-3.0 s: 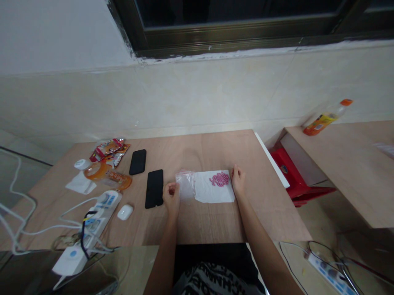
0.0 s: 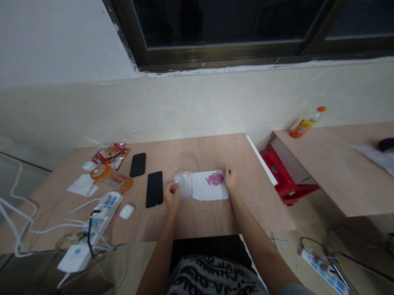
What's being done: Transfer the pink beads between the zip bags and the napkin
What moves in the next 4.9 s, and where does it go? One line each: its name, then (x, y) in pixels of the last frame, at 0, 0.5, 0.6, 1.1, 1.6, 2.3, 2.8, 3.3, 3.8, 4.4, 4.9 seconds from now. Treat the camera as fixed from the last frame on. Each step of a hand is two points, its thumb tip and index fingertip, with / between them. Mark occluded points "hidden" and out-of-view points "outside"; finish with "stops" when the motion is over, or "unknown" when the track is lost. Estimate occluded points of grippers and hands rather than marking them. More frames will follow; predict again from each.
small clear zip bag: hidden hidden hidden (182, 178) (184, 178) (198, 181) stops
left hand: (178, 184)/(177, 185) (178, 184)/(176, 185) (178, 182)/(175, 183) (189, 175)/(173, 172) (186, 176)/(173, 170) (201, 187)/(197, 169) (201, 187)/(197, 171) stops
right hand: (227, 165)/(225, 175) (226, 165)/(224, 174) (226, 165)/(224, 174) (227, 165)/(224, 174) (226, 165)/(225, 174) (208, 177)/(209, 176) (206, 179)/(207, 180) (209, 177)/(209, 180) (208, 178)/(207, 179) (206, 181)/(206, 180) (207, 181)/(206, 181)

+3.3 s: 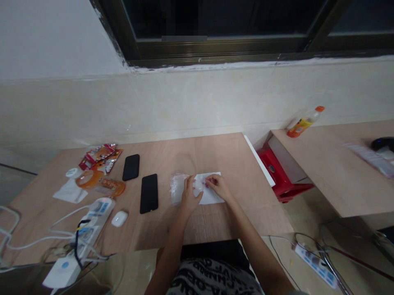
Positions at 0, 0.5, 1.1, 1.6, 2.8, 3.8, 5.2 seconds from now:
right hand: (206, 180)/(206, 183) (206, 181)/(204, 182) (204, 184)/(203, 182) (204, 184)/(203, 184) (210, 186)/(210, 186) stops

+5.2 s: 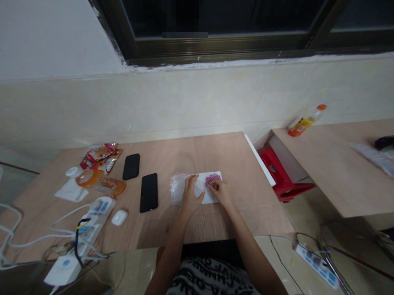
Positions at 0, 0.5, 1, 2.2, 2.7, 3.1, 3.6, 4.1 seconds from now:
right hand: (209, 186)/(209, 186) (206, 186)/(207, 186) (206, 187)/(207, 186) (216, 176)/(215, 177) (215, 173)/(217, 174) (215, 173)/(216, 174) (216, 172)/(216, 174) (209, 180)/(209, 183)

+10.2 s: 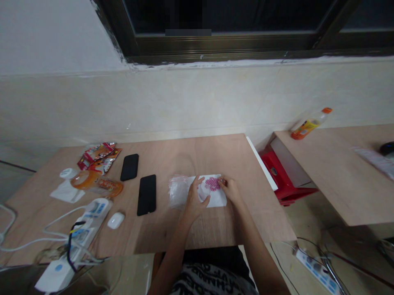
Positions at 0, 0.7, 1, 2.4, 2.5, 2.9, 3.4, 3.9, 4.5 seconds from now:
left hand: (208, 196)/(199, 176) (207, 196)/(198, 176) (208, 196)/(199, 176) (207, 196)/(198, 176) (207, 196)/(198, 176) (207, 196)/(199, 176) (207, 197)/(199, 176) (208, 196)/(200, 176) (205, 181)/(201, 181)

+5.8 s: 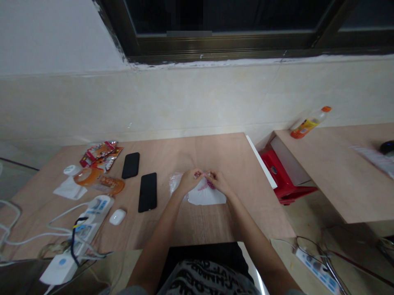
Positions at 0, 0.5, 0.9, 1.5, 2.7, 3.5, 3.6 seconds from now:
small clear zip bag: (204, 182) (204, 182) (205, 180) (202, 177) (197, 161) stops
left hand: (205, 175)/(205, 177) (204, 176)/(204, 179) (204, 173)/(203, 177) (199, 171)/(197, 175) (174, 181)/(171, 180) (187, 181)/(173, 172) (189, 182)/(175, 170)
right hand: (204, 175)/(204, 177) (205, 174)/(206, 179) (207, 172)/(208, 176) (208, 169)/(208, 173) (200, 163)/(202, 165) (235, 174)/(231, 172) (233, 173)/(228, 171)

